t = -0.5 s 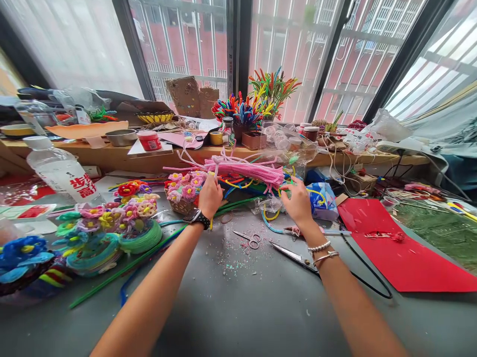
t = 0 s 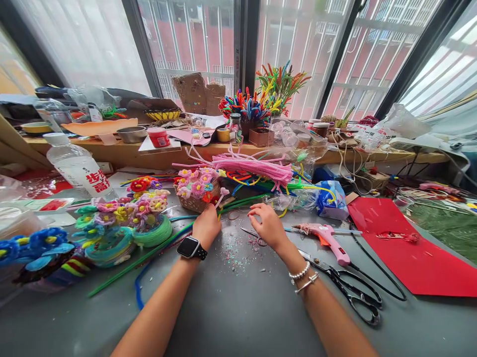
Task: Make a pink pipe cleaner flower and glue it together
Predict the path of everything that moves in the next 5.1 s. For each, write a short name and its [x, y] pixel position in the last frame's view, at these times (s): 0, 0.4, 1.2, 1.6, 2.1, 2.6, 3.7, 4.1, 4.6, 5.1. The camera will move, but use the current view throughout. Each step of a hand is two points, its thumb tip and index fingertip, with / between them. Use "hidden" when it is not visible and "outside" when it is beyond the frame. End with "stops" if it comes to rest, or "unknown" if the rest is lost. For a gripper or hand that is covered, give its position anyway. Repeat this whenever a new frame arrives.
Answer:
pink pipe cleaner flower: [223, 193] [225, 195] [236, 197] [215, 197] [228, 176] [229, 185] [239, 189] [240, 188] [242, 187] [248, 189]
short yellow pipe cleaner: [221, 217] [221, 217] [247, 231] [235, 230] [252, 215] [247, 219] [240, 231] [250, 223] [258, 218] [258, 224]
left hand: [215, 219]/[215, 214] [214, 221]/[216, 216] [240, 235]/[233, 232] [223, 234]/[213, 232] [250, 211]/[230, 205] [254, 213]/[235, 212] [254, 224]/[237, 217] [257, 223]/[238, 217] [259, 220]/[241, 217] [265, 222]/[247, 220]
right hand: [251, 217]/[247, 218] [252, 226]/[247, 226] [249, 223]/[249, 227] [254, 221]/[251, 226] [255, 220]/[255, 224] [261, 214]/[259, 221] [257, 224]/[253, 219] [261, 219]/[258, 220] [262, 220]/[260, 222] [264, 214]/[261, 215]

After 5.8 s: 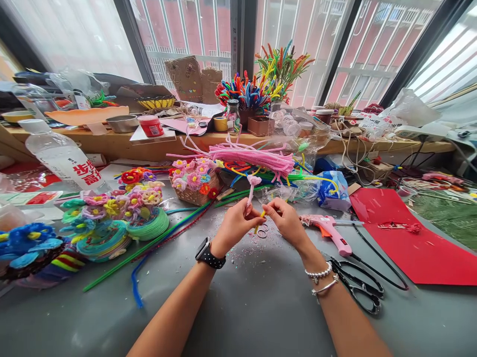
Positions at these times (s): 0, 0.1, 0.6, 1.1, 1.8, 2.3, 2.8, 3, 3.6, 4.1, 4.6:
pink pipe cleaner flower: [253, 183] [249, 182] [247, 183] [227, 175] [220, 173] [218, 178] [231, 177] [236, 180] [243, 184] [235, 178] [242, 183]
short yellow pipe cleaner: [259, 221] [260, 218] [263, 213] [243, 206] [240, 199] [243, 196] [249, 203] [254, 208] [256, 215] hidden hidden
large black scissors: [335, 268] [335, 268] [335, 268] [329, 262] [332, 267] [299, 256] [283, 258] [286, 259] [289, 259] [276, 254] [269, 259]
left hand: [265, 220]/[248, 215] [266, 219]/[247, 213] [266, 216]/[249, 215] [248, 206]/[230, 205] [240, 203]/[225, 203] [243, 201]/[225, 204] [248, 207]/[229, 206] [251, 212]/[232, 208] [254, 219]/[234, 213] [252, 212]/[234, 208] [251, 220]/[237, 215]
right hand: [263, 206]/[267, 216] [264, 203]/[266, 214] [270, 201]/[263, 207] [340, 262]/[336, 261] [356, 288]/[347, 281] [326, 289]/[302, 274] [308, 288]/[289, 273] [307, 288]/[292, 272] [310, 283]/[299, 276] [287, 272]/[293, 283] [291, 278]/[283, 283]

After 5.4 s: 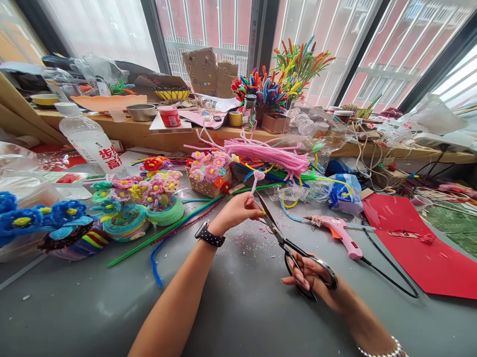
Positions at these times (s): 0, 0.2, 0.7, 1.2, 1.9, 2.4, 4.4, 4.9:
pink pipe cleaner flower: [258, 178] [259, 178] [258, 178] [256, 177] [250, 171] [255, 172] [248, 176] [249, 177]
short yellow pipe cleaner: hidden hidden hidden hidden [264, 201] [270, 201] [260, 214] [260, 214]
small yellow pipe cleaner bud: hidden hidden hidden hidden hidden hidden [282, 230] [270, 212]
large black scissors: [285, 245] [286, 245] [289, 246] [286, 245] [285, 236] [283, 229] [337, 257] [337, 257]
left hand: [266, 214]/[250, 207] [268, 215]/[250, 206] [269, 214]/[249, 205] [268, 213]/[253, 206] [267, 200]/[249, 201] [272, 200]/[255, 203] [247, 202]/[245, 204] [263, 207]/[249, 203]
right hand: [301, 261]/[296, 273] [303, 259]/[296, 271] [305, 263]/[298, 273] [295, 260]/[295, 270] [325, 267]/[288, 263] [316, 253]/[283, 253] [285, 228]/[280, 230] [272, 213]/[273, 206]

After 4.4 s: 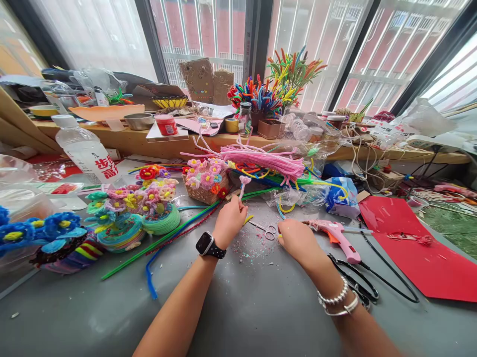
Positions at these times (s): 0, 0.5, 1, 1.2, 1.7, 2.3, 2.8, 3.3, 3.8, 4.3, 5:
pink pipe cleaner flower: [244, 182] [245, 184] [259, 185] [252, 183] [251, 185] [244, 181] [251, 181] [247, 182] [237, 177] [228, 176] [231, 175]
small yellow pipe cleaner bud: [279, 236] [267, 218] [264, 218] [265, 218] [267, 215] [263, 214] [264, 216] [265, 215] [257, 207] [256, 201] [260, 203]
small silver scissors: [265, 230] [265, 230] [265, 230] [265, 230] [265, 230] [265, 230] [265, 230] [265, 230] [266, 232] [273, 214] [268, 218]
left hand: [244, 208]/[242, 210] [260, 213]/[246, 209] [263, 216]/[250, 214] [259, 214]/[248, 213] [265, 218]/[250, 212] [263, 214]/[246, 208] [266, 217]/[250, 210] [266, 213]/[246, 209] [257, 208]/[240, 206] [256, 202]/[238, 203] [261, 204]/[242, 202]
right hand: [283, 234]/[278, 236] [269, 219]/[270, 212] [266, 217]/[271, 209] [268, 217]/[272, 209] [269, 215]/[272, 210] [269, 217]/[270, 214] [264, 218]/[264, 217] [266, 217]/[266, 218] [276, 237]/[275, 234] [271, 221]/[273, 225] [259, 224]/[265, 227]

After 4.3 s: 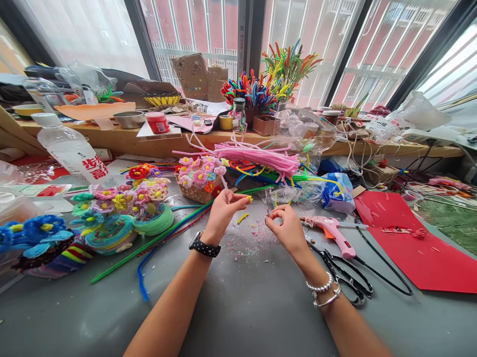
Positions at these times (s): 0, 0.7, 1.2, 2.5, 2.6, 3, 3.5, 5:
pink pipe cleaner flower: [221, 174] [223, 173] [223, 172] [231, 173] [229, 173] [227, 173] stops
small silver scissors: [268, 211] [262, 215] [262, 217] [258, 220] [259, 219] stops
right hand: [266, 218]/[268, 223] [253, 222]/[259, 224] [253, 224]/[263, 225] [248, 230]/[263, 236] [249, 229]/[263, 235] [253, 223]/[264, 233] [248, 228]/[262, 234] [250, 227]/[266, 230]

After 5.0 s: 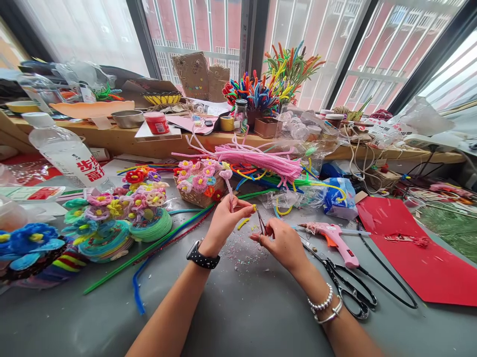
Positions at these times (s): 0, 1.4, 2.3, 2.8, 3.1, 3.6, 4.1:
pink pipe cleaner flower: [227, 177] [224, 177] [228, 177] [227, 177] [224, 178] [225, 178] [238, 183]
small yellow pipe cleaner bud: [254, 207] [253, 206] [255, 209] [255, 208] [253, 207] [252, 208] [259, 217]
small silver scissors: [262, 224] [262, 225] [260, 225] [260, 225] [267, 222] [267, 235] [264, 238]
right hand: [251, 235]/[267, 237] [252, 234]/[268, 239] [250, 234]/[266, 243] [250, 233]/[268, 243] [258, 229]/[271, 241] [270, 241]/[274, 245] [273, 231]/[274, 229]

